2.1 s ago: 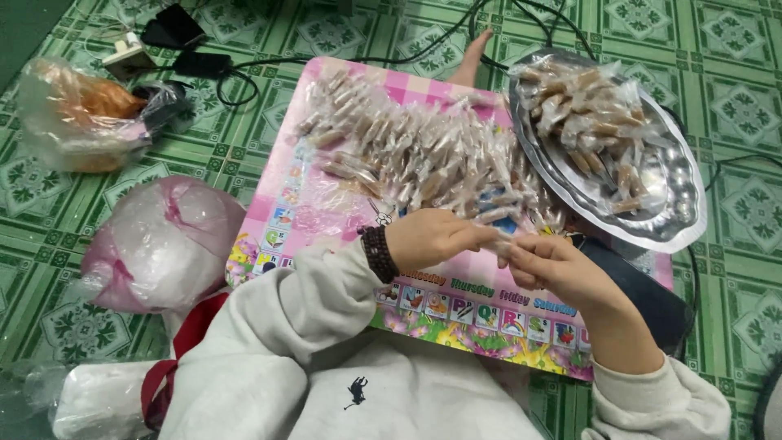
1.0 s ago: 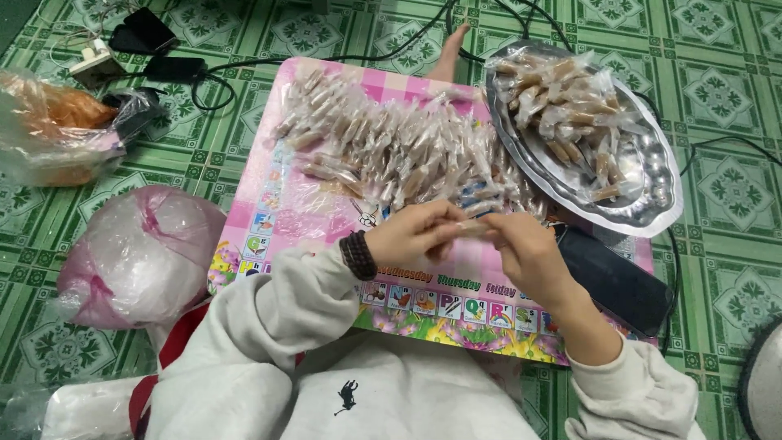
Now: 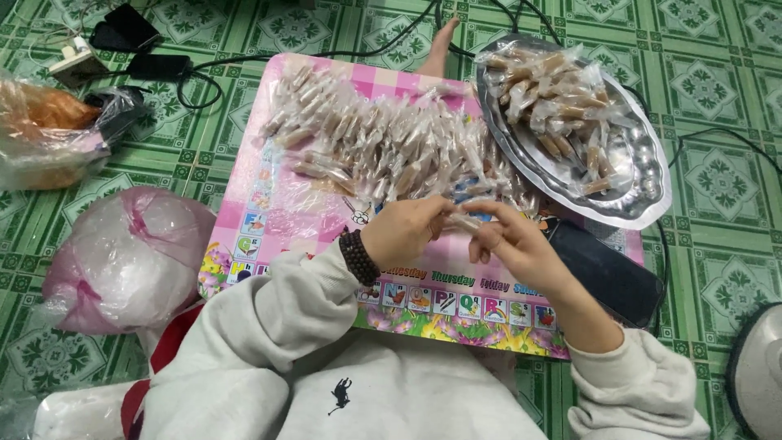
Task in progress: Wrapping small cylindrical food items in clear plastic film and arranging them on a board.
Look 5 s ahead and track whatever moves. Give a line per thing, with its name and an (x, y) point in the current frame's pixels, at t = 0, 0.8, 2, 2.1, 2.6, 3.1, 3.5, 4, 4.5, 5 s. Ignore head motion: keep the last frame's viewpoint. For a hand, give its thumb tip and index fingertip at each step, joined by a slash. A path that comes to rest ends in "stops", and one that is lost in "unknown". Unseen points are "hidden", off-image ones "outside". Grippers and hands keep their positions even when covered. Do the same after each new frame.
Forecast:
small brown wrapped candy stick: (461, 221) (464, 216) (474, 233) (477, 229) (474, 222) (474, 222) (474, 222) hidden hidden hidden
small brown wrapped candy stick: (596, 186) (596, 186) (596, 186) (596, 186) (598, 182) (600, 180) (521, 187) (480, 221) (463, 235) (462, 231)
left hand: (448, 220)/(453, 214) (449, 215)/(455, 200) (455, 231)/(465, 246) (458, 230)/(472, 226) (460, 200)/(468, 172) (463, 219)/(480, 191) (470, 221)/(474, 179) (474, 223)/(490, 197) (466, 256)/(482, 207) (465, 238)/(473, 218)
right hand: (482, 232)/(466, 219) (484, 220)/(468, 214) (493, 229)/(484, 223) (499, 219)/(489, 228) (567, 177)/(570, 177) (593, 189)/(598, 180) (514, 208)/(531, 191) (469, 230)/(460, 212) (466, 247)/(475, 188) (478, 238)/(476, 211)

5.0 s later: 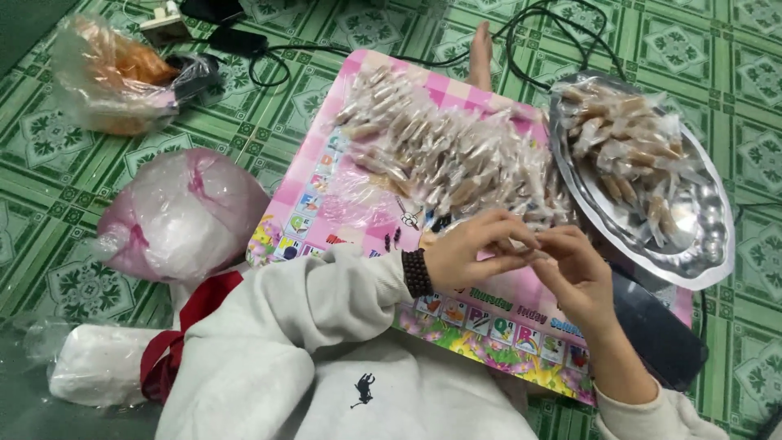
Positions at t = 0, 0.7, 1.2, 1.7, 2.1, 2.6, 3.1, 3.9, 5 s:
small brown wrapped candy stick: (528, 251) (526, 240) (578, 219) (554, 254) (531, 290) (534, 274) (536, 275) (543, 277) (535, 264)
clear plastic film sheet: hidden (360, 178) (461, 223) (500, 242) (511, 290) (512, 278) (516, 279) (522, 280) (518, 268)
left hand: (520, 258)/(533, 240) (371, 186)/(369, 179) (464, 213)/(462, 211) (504, 216)/(509, 219) (502, 312)/(517, 284) (497, 274)/(498, 266) (504, 300)/(514, 274) (506, 291)/(519, 274) (508, 273)/(507, 263)
right hand: (530, 260)/(534, 233) (536, 253)/(536, 234) (569, 227)/(578, 213) (540, 270)/(539, 257) (521, 295)/(518, 289) (521, 285)/(519, 281) (523, 281)/(522, 274) (527, 288)/(517, 284) (528, 275)/(530, 266)

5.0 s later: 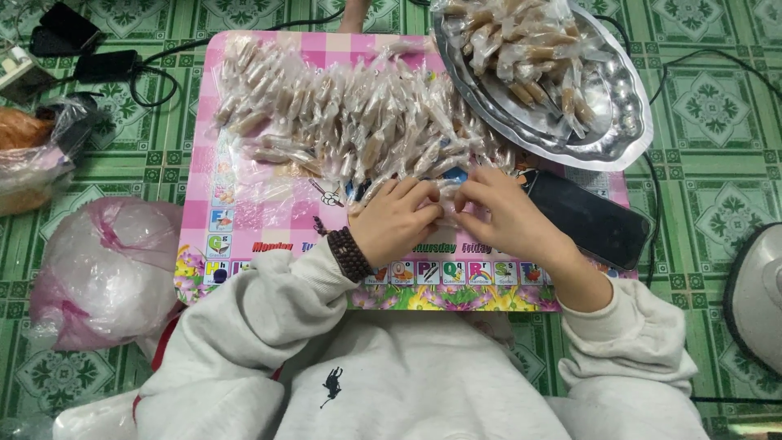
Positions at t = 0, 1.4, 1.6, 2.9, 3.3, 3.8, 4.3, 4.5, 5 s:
small brown wrapped candy stick: (447, 210) (445, 205) (445, 205) (434, 206) (444, 209) (441, 200) (450, 214) (434, 204) (438, 197)
clear plastic film sheet: (447, 215) (445, 207) (445, 206) (434, 206) (444, 209) (441, 200) (450, 214) (434, 204) (438, 197)
left hand: (439, 224)/(435, 214) (443, 207)/(440, 197) (439, 203)/(434, 203) (435, 222)/(424, 212) (433, 213)/(432, 198) (428, 202)/(429, 192) (435, 214)/(451, 194) (425, 202)/(429, 190) (432, 198)/(435, 186)
right hand: (460, 219)/(458, 210) (454, 221)/(446, 212) (452, 218)/(448, 208) (455, 219)/(436, 198) (458, 213)/(457, 227) (456, 209)/(441, 202) (464, 198)/(461, 235) (448, 216)/(429, 187) (458, 197)/(443, 205)

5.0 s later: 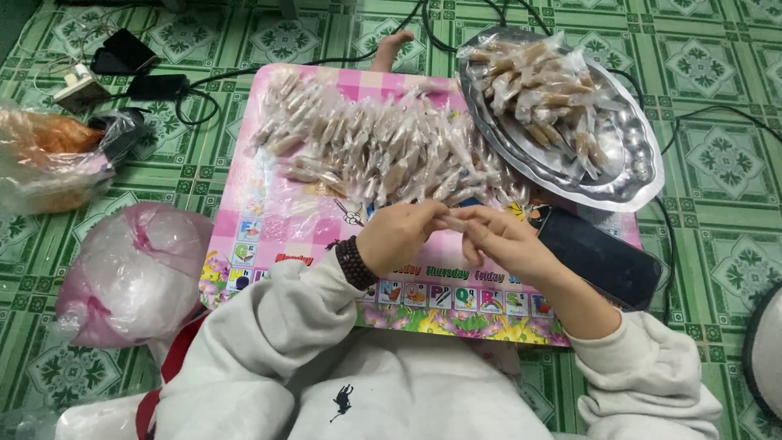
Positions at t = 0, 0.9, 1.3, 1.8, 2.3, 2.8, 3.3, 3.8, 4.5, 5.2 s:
small brown wrapped candy stick: (452, 222) (446, 231) (462, 225) (480, 223) (480, 223) (480, 223) hidden hidden hidden hidden
small brown wrapped candy stick: (582, 145) (582, 145) (582, 145) (582, 145) (586, 148) (583, 159) (452, 215) (438, 209) stops
clear plastic film sheet: (452, 222) (446, 231) (462, 225) (480, 223) (480, 223) (480, 223) hidden hidden hidden hidden
left hand: (445, 224)/(449, 212) (441, 215)/(436, 236) (446, 233)/(459, 211) (453, 199)/(454, 155) (457, 226)/(469, 223) (448, 214)/(466, 210) (447, 206)/(451, 207) (435, 191)/(441, 192) (433, 201)/(440, 193) (430, 195)/(423, 171)
right hand: (470, 225)/(456, 231) (462, 242)/(448, 218) (478, 215)/(472, 247) (580, 159)/(590, 162) (566, 169)/(589, 156) (567, 172)/(581, 163) (457, 230)/(456, 213) (443, 224)/(442, 207) (448, 228)/(443, 210) (450, 218)/(442, 205)

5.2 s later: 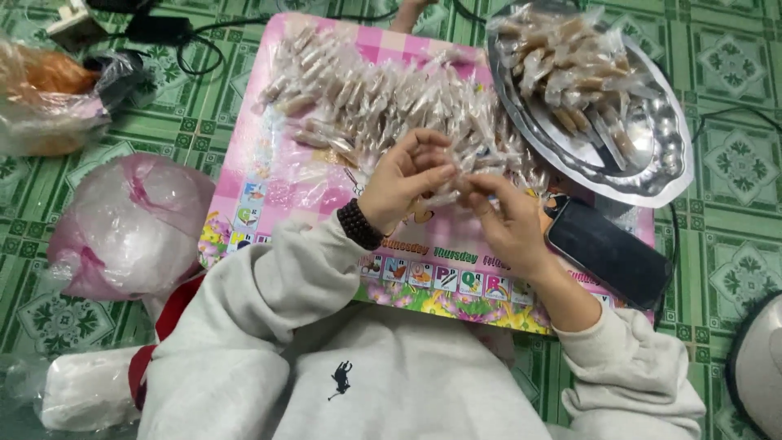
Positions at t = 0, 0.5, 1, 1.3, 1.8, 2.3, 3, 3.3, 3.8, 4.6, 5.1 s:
small brown wrapped candy stick: (463, 187) (459, 189) (464, 193) (465, 187) (476, 186) (455, 200) (460, 196) (467, 181) (429, 237) (438, 242) (441, 245)
clear plastic film sheet: hidden hidden hidden hidden hidden hidden (294, 170) (395, 214) (423, 242) (431, 243) (433, 245)
left hand: (453, 167)/(448, 141) (458, 175)/(454, 147) (465, 199)/(470, 177) (464, 188)/(468, 173) (479, 194)/(480, 187) (460, 207)/(463, 189) (293, 171)/(295, 170) (386, 232)/(385, 225) (415, 259)/(424, 227) (420, 259)/(431, 241) (425, 236)/(434, 229)
right hand: (471, 193)/(463, 179) (470, 209)/(461, 187) (479, 200)/(484, 182) (477, 197)/(483, 168) (488, 209)/(466, 164) (471, 215)/(474, 189) (469, 211)/(478, 198) (471, 198)/(481, 187) (435, 251)/(433, 242) (443, 250)/(437, 244) (447, 253)/(444, 251)

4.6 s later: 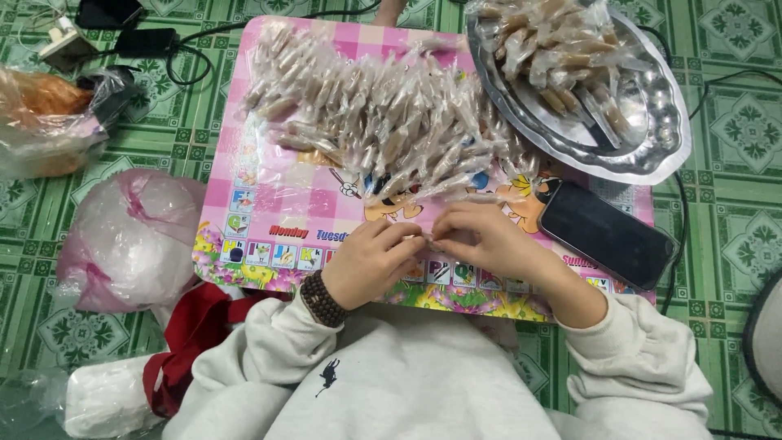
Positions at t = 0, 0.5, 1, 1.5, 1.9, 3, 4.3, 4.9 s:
small brown wrapped candy stick: (429, 240) (432, 243) (438, 241) (437, 237) (436, 235) (435, 221) (460, 197) (464, 193)
clear plastic film sheet: (428, 240) (430, 242) (437, 241) (437, 237) (436, 235) (435, 221) (460, 197) (464, 193)
left hand: (418, 256)/(426, 237) (420, 233)/(429, 225) (433, 238)/(437, 240) (428, 229)/(433, 227) (425, 227)/(427, 228) (422, 214)/(427, 211) (464, 194)/(454, 215) (462, 192)/(448, 189)
right hand: (439, 245)/(434, 240) (445, 248)/(442, 246) (444, 241)/(448, 244) (446, 244)/(445, 239) (446, 237)/(448, 234) (440, 231)/(438, 217) (474, 212)/(462, 189) (477, 198)/(459, 208)

